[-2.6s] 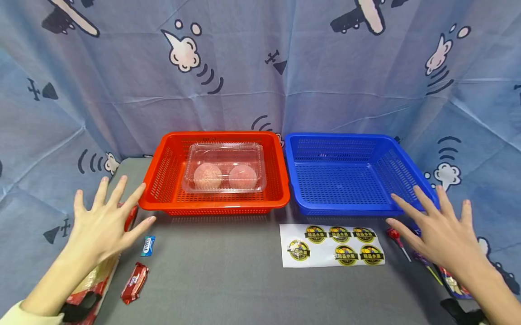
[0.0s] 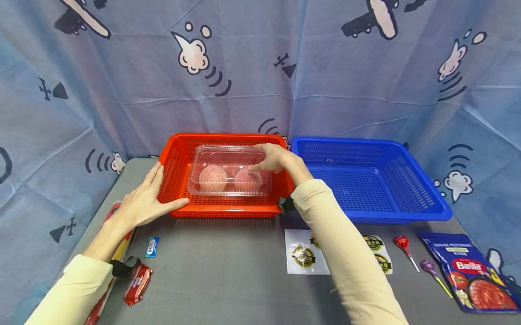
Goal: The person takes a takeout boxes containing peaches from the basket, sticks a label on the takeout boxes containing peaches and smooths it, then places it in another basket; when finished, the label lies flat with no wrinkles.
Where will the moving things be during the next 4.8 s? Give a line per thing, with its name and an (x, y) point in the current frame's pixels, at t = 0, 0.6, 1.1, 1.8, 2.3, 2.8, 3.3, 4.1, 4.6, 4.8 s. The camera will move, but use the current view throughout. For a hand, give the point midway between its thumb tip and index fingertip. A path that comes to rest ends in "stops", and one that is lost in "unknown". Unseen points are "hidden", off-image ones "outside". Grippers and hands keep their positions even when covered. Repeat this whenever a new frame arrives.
clear plastic box of peaches: (230, 171) (229, 172) (228, 172) (226, 171) (218, 167) (216, 165) (216, 160) (222, 212) (226, 257) (228, 264)
right hand: (260, 159) (261, 163) (265, 164) (268, 166) (256, 163) (249, 164) (261, 158) (293, 205) (294, 247) (290, 256)

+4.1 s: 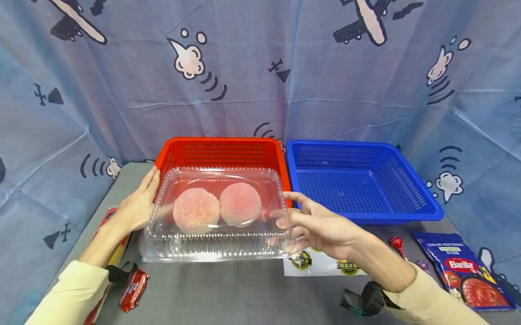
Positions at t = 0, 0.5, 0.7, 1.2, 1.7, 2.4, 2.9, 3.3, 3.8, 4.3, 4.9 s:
clear plastic box of peaches: (218, 214) (222, 259) (225, 266) (226, 266) stops
left hand: (179, 184) (180, 183) (180, 184) (180, 184) (180, 182) (188, 200) (210, 244) (219, 256) stops
right hand: (289, 206) (289, 248) (286, 257) (282, 262) (282, 261) (298, 243) (304, 249) (301, 257) (303, 258) stops

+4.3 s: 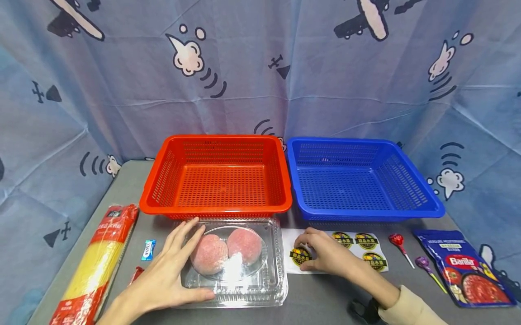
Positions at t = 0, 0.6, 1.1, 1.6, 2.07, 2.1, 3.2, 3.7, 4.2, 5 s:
round black and gold label: (300, 255) (301, 256) (301, 257) (300, 257) (300, 257) (300, 257) (299, 256) (301, 248) (293, 238) (231, 243)
right hand: (305, 259) (306, 259) (304, 259) (305, 259) (307, 258) (307, 258) (304, 257) (307, 251) (296, 240) (237, 245)

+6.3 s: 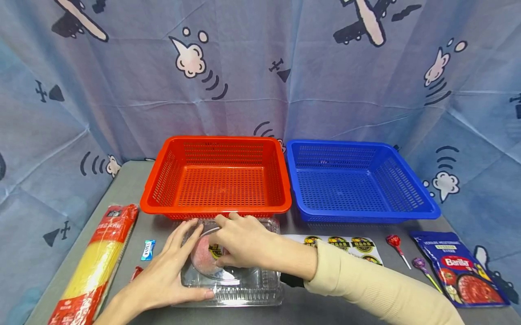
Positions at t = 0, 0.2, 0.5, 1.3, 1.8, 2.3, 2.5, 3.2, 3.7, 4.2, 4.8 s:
right hand: (224, 258) (226, 264) (226, 265) (229, 266) (235, 266) (239, 265) (241, 265) (246, 267) (249, 268) (252, 267) (242, 250)

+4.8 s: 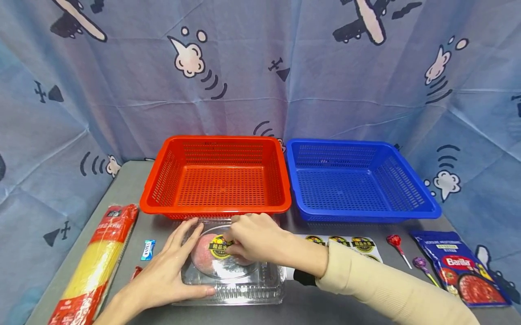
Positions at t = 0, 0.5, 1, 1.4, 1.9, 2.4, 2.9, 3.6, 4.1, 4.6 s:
clear plastic box of peaches: (227, 260) (227, 260) (227, 260) (227, 260) (227, 260) (227, 260) (227, 260) (230, 260) (231, 263) (252, 280)
round black and gold label: (221, 246) (221, 247) (222, 246) (222, 246) (222, 246) (222, 246) (222, 246) (222, 246) (223, 248) (248, 265)
right hand: (242, 250) (253, 251) (253, 262) (255, 262) (281, 236) (354, 203) (414, 193) (420, 195) stops

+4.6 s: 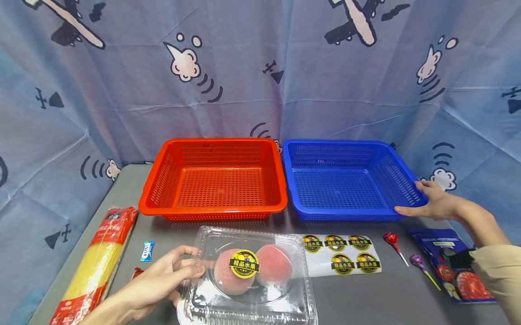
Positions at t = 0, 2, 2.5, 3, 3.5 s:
clear plastic box of peaches: (249, 278) (336, 179) (340, 181) stops
round black and gold label: (244, 264) (336, 171) stops
left hand: (211, 259) (317, 165) (332, 183) (328, 195) unknown

